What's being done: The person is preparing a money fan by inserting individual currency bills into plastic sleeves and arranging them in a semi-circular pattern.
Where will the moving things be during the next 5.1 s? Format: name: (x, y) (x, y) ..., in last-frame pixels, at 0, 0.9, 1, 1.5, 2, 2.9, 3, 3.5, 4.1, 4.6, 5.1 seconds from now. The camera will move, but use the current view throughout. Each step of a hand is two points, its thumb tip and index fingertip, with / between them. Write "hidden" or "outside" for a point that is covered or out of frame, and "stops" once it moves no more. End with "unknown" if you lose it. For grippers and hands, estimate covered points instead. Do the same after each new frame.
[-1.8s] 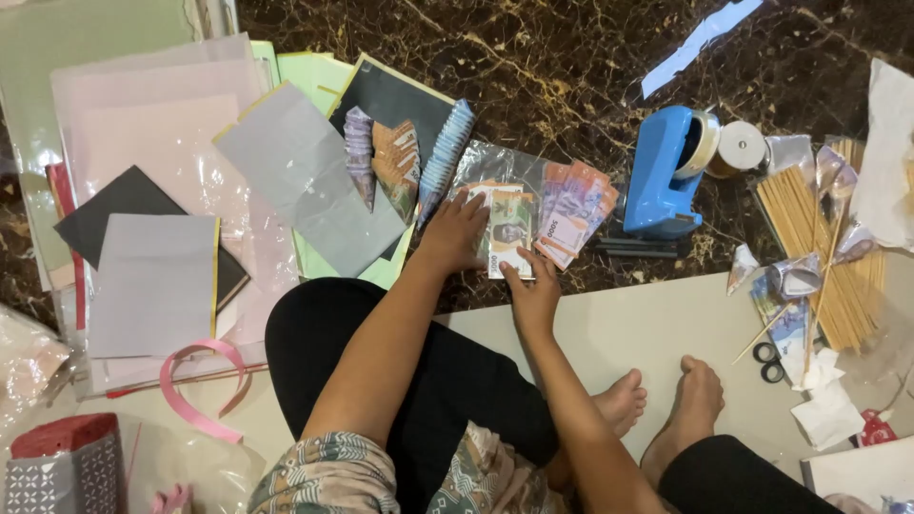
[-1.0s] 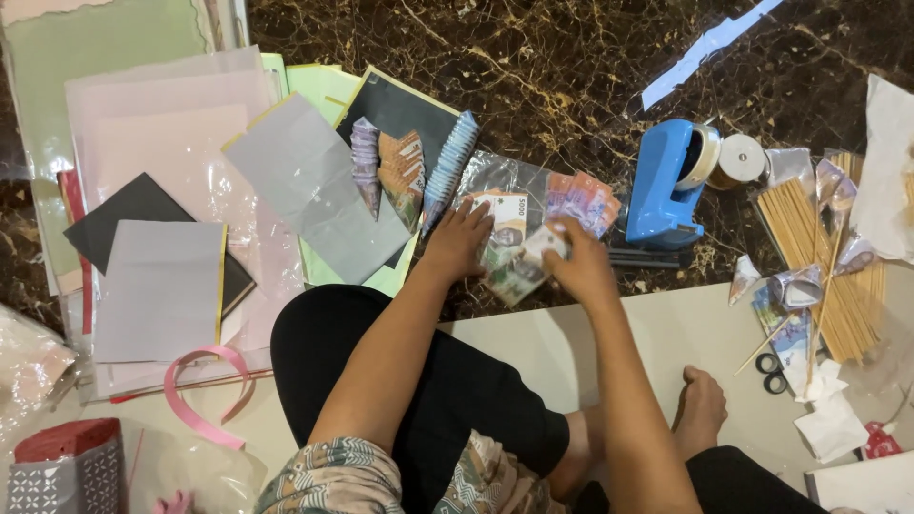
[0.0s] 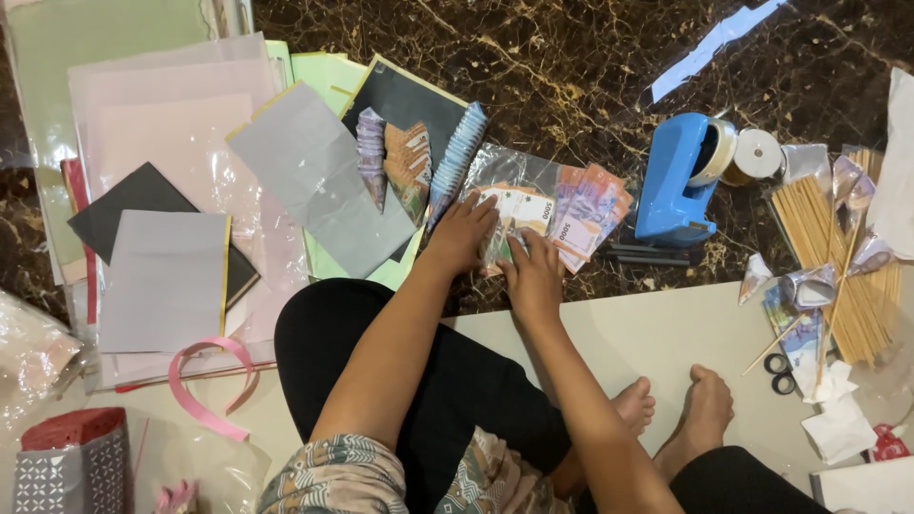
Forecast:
right hand: (497, 261)/(507, 240) (493, 261)/(507, 238) (493, 261)/(507, 238) (494, 259)/(510, 227) (493, 259)/(510, 224) (493, 261)/(512, 226) (492, 262)/(511, 226) (492, 269)/(510, 226) (497, 270)/(512, 228) (657, 210)/(691, 195) (707, 209)/(702, 215)

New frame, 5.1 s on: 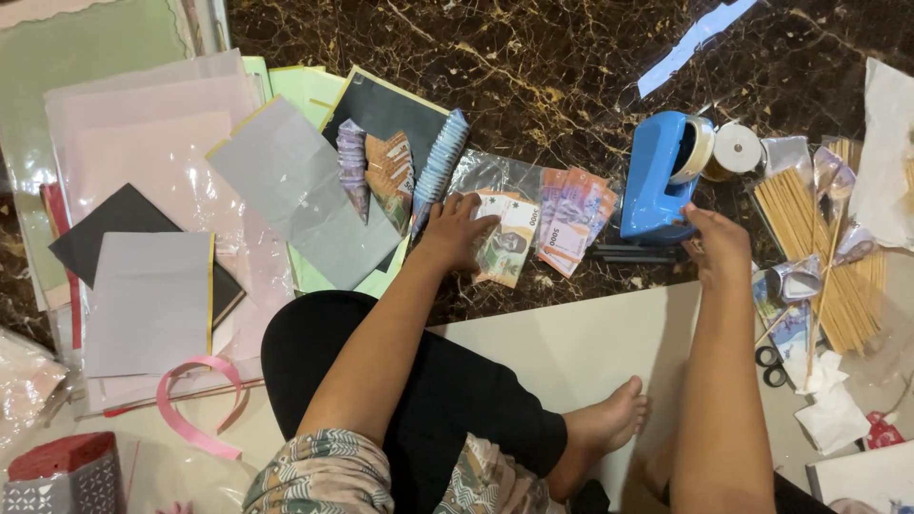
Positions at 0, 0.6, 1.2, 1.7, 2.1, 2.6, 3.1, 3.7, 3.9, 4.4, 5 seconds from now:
5000 rupiah bill in a sleeve: (508, 243) (509, 243) (510, 242) (511, 241) (511, 241) (506, 248) (508, 241) (508, 241) (510, 239) (502, 228) (494, 220)
5000 rupiah bill in a sleeve: (571, 233) (571, 233) (571, 233) (571, 233) (571, 233) (571, 233) (571, 233) (571, 233) (570, 219) (591, 199) (525, 223)
right hand: (691, 207)/(687, 212) (687, 232)/(685, 233) (686, 234)/(683, 238) (679, 242)/(688, 243) (535, 259)/(535, 251) (492, 241)/(506, 220) (495, 237)/(508, 213) (520, 232)/(531, 234) (547, 244)/(575, 235) (577, 240)/(598, 210) (559, 250)/(547, 240)

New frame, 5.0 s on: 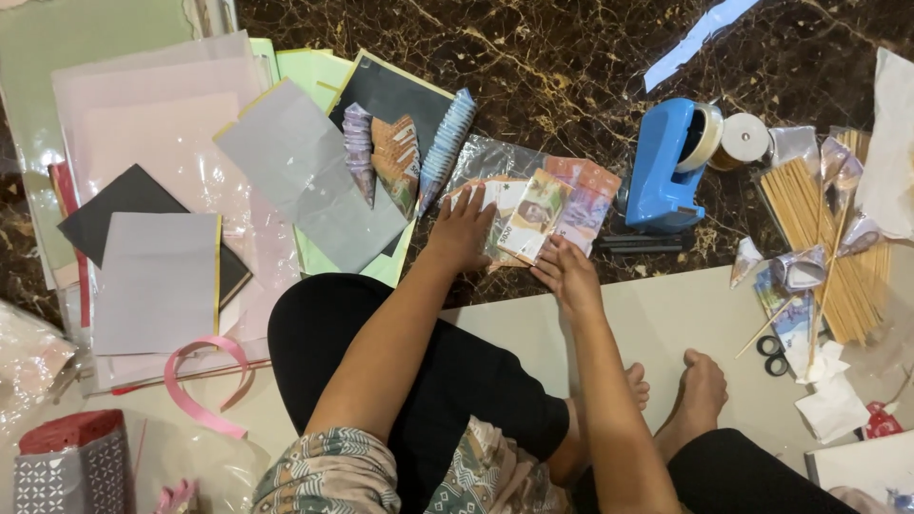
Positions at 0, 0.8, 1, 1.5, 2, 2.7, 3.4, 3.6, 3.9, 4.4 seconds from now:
5000 rupiah bill in a sleeve: (534, 218) (545, 235) (534, 229) stops
left hand: (487, 262)/(491, 205) (489, 266)/(492, 209) (488, 266)/(492, 207) (484, 270)/(493, 207) (486, 271)/(495, 208) (493, 268)/(495, 206) (488, 260)/(494, 207) (488, 260)/(493, 207) (488, 261)/(494, 208) (484, 260)/(508, 213)
right hand: (566, 245)/(555, 234) (553, 217)/(546, 182) (519, 253)/(521, 244) (508, 260)/(498, 248) (505, 266)/(498, 255) (502, 265)/(500, 252) (502, 262)/(511, 226) stops

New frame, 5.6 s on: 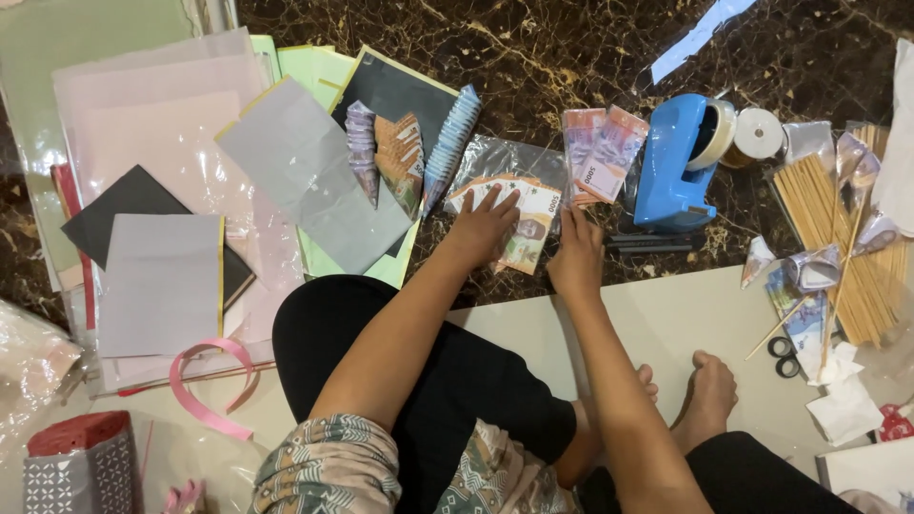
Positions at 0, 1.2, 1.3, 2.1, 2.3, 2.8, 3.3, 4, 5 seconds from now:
left hand: (492, 246)/(515, 215) (498, 240)/(514, 212) (498, 239)/(515, 210) (499, 230)/(513, 200) (484, 245)/(513, 201) (483, 264)/(513, 185) (484, 268)/(517, 179) (489, 266)/(510, 179) (489, 260)/(514, 186)
right hand: (562, 249)/(563, 212) (703, 199)/(726, 194) (702, 196)/(698, 202) (708, 217)/(705, 221) (703, 226)/(697, 232) (691, 228)/(691, 229) (558, 253)/(558, 246) (514, 216)/(524, 197) (516, 219)/(532, 212)

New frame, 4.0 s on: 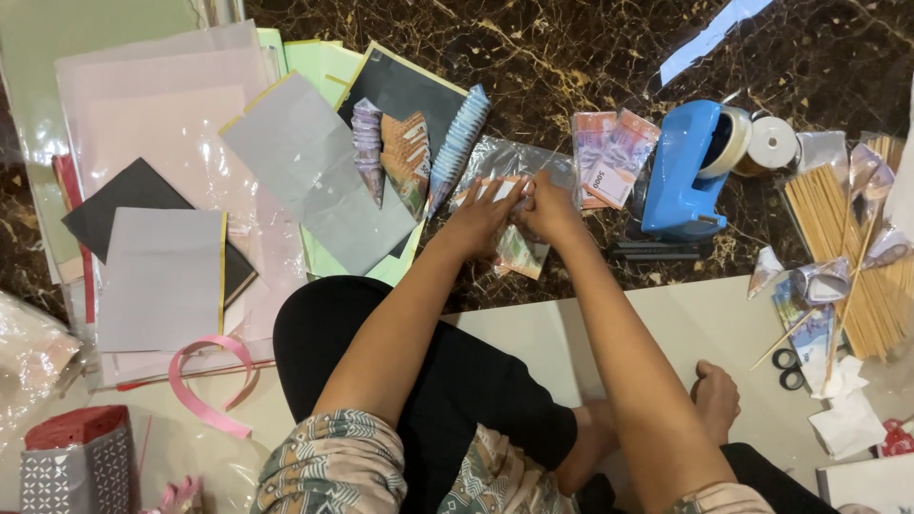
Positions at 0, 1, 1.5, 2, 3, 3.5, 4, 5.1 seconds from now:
5000 rupiah bill in a sleeve: (530, 236) (523, 232) (526, 218) (527, 219) (526, 213) hidden hidden hidden
5000 rupiah bill in a sleeve: (621, 161) (621, 161) (620, 159) (624, 158) (551, 230) (548, 225) stops
left hand: (494, 265)/(518, 178) (494, 259)/(522, 184) (505, 267)/(511, 208) (508, 267)/(510, 210) (511, 265)/(513, 209) (505, 257)/(513, 208) (506, 258)/(512, 197) (501, 257)/(515, 195)
right hand: (520, 215)/(531, 196) (522, 218)/(539, 211) (602, 189)/(608, 174) (618, 193)/(617, 186) (557, 208)/(553, 195) (538, 269)/(534, 242) (520, 259)/(525, 231) (515, 258)/(523, 231)

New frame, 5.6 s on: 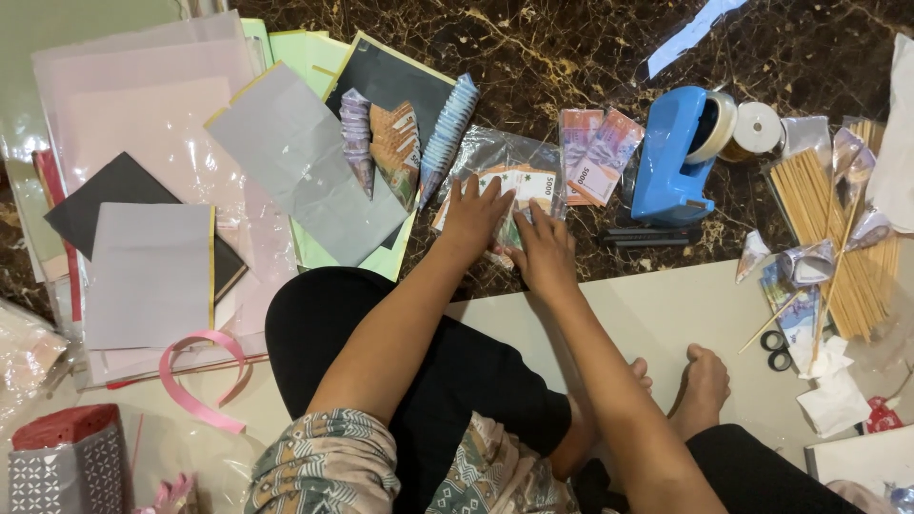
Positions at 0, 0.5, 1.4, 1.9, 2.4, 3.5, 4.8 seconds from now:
right hand: (505, 249)/(516, 216) (508, 250)/(516, 216) (508, 251)/(515, 215) (507, 250)/(514, 216) (505, 250)/(514, 215) (705, 195)/(707, 192) (700, 227)/(699, 227)

